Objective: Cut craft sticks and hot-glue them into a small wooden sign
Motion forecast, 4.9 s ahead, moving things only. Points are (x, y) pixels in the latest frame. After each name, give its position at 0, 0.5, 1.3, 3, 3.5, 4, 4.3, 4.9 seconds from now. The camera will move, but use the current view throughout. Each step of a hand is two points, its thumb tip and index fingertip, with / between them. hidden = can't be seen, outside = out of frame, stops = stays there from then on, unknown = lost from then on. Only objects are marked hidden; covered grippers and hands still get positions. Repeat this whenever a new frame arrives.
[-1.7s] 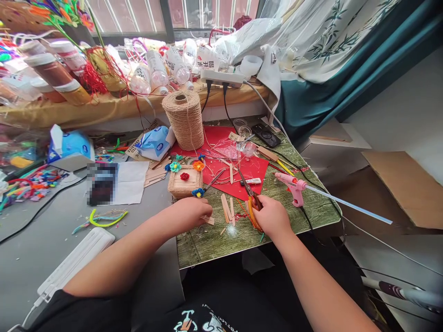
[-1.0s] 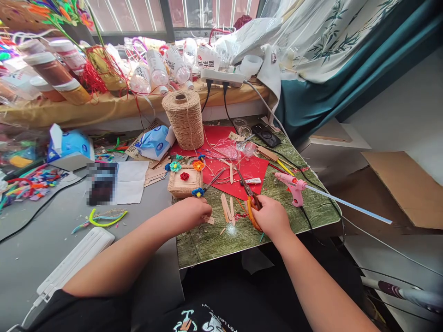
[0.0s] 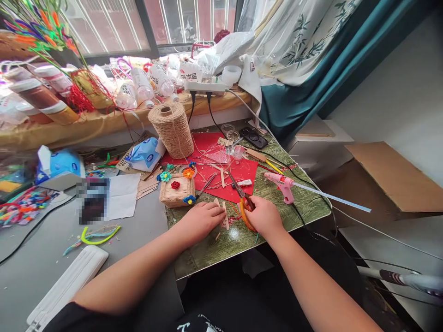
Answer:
orange-handled scissors: (244, 200) (245, 201) (251, 207) (219, 232) (219, 227) stops
wooden craft stick: (217, 211) (216, 209) (218, 208) (194, 206) stops
left hand: (218, 224)/(228, 217) (213, 218)/(225, 217) (217, 212)/(215, 207) (197, 201)/(200, 221) (197, 199)/(198, 218) (198, 200)/(199, 219) stops
right hand: (242, 204)/(248, 211) (242, 205)/(247, 211) (234, 204)/(236, 208) (206, 243)/(206, 237) (206, 229)/(213, 240) (209, 231)/(214, 240) stops

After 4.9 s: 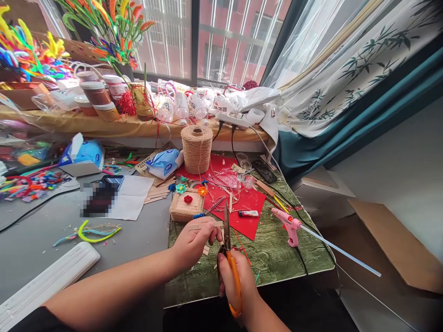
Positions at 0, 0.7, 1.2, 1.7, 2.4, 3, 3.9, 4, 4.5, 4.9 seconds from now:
orange-handled scissors: (228, 255) (244, 239) (261, 237) (230, 252) (223, 256) stops
wooden craft stick: (210, 226) (220, 232) (228, 236) (212, 223) stops
left hand: (213, 221)/(210, 243) (225, 269)/(219, 278) (230, 245)/(224, 260) (207, 222)/(215, 241) (211, 220)/(214, 240) stops
right hand: (212, 254)/(220, 267) (223, 248)/(225, 251) (238, 235)/(238, 244) (216, 271)/(209, 260) (211, 272)/(212, 269) (211, 269)/(212, 267) unknown

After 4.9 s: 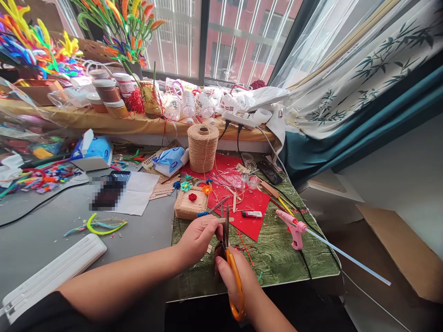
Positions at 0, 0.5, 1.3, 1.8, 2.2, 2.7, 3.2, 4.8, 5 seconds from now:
orange-handled scissors: (228, 253) (228, 255) (228, 253) (227, 253) (226, 254) (226, 253) (226, 253) (263, 238) (275, 237)
left hand: (218, 219)/(219, 239) (217, 219)/(218, 240) (217, 220)/(217, 241) (217, 219)/(218, 240) (217, 220)/(218, 240) (218, 220)/(218, 240) (219, 218)/(217, 239) (217, 223)/(229, 221) (214, 223)/(226, 220)
right hand: (215, 258)/(216, 265) (218, 268)/(212, 258) (220, 272)/(212, 260) (220, 270)/(213, 261) (220, 270)/(212, 262) (218, 268)/(212, 262) (213, 259)/(212, 258) (252, 235)/(254, 242) (263, 232)/(264, 241)

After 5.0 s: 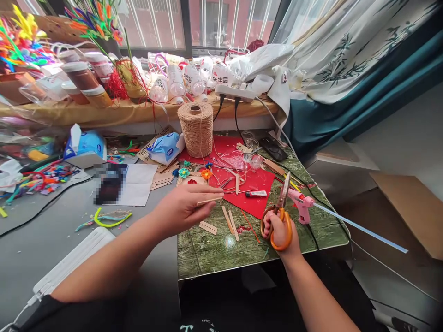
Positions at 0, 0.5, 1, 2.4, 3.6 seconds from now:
wooden craft stick: (210, 200) (210, 215) (210, 226) stops
left hand: (213, 207)/(225, 203) (213, 223)/(210, 227) (204, 216)/(214, 216) (209, 223)/(206, 225) (202, 224)/(205, 223)

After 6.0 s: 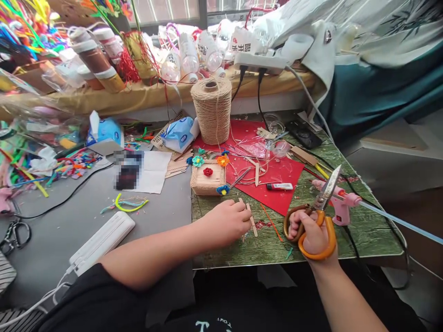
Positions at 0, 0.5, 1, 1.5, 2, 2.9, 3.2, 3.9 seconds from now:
orange-handled scissors: (317, 215) (315, 214) (316, 214) (317, 230) (300, 228) (291, 232) (276, 236) (296, 224)
wooden craft stick: (243, 207) (244, 209) (248, 212) (255, 210) (256, 211) (250, 214) (253, 222) (248, 216)
left hand: (241, 227)/(245, 225) (244, 229)/(244, 230) (255, 218)/(261, 214) (248, 199)/(237, 202) (253, 207)/(241, 204) (255, 215)/(253, 229) stops
right hand: (296, 212)/(296, 221) (297, 212)/(296, 221) (299, 212)/(297, 223) (285, 223)/(284, 228) (277, 225)/(273, 233) (264, 233)/(268, 237) (262, 237)/(265, 239) (271, 223)/(270, 227)

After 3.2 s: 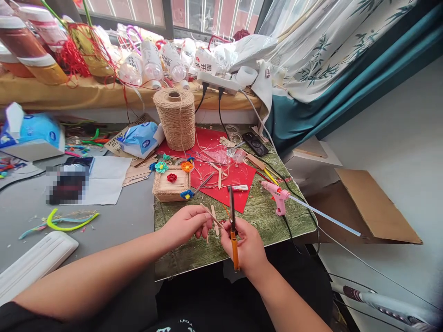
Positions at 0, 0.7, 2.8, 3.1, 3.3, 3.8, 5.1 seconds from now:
orange-handled scissors: (233, 231) (247, 217) hidden (211, 244) (213, 241) (213, 236) (214, 234)
wooden craft stick: (216, 221) (212, 216) (191, 208) (190, 210) (191, 209) (188, 209) (191, 206)
left hand: (214, 216)/(209, 229) (215, 216)/(211, 228) (195, 207)/(191, 229) (197, 209)/(191, 229) (197, 209)/(191, 228) (196, 208)/(190, 227) (197, 206)/(192, 224)
right hand: (222, 234)/(224, 235) (227, 219)/(228, 223) unknown

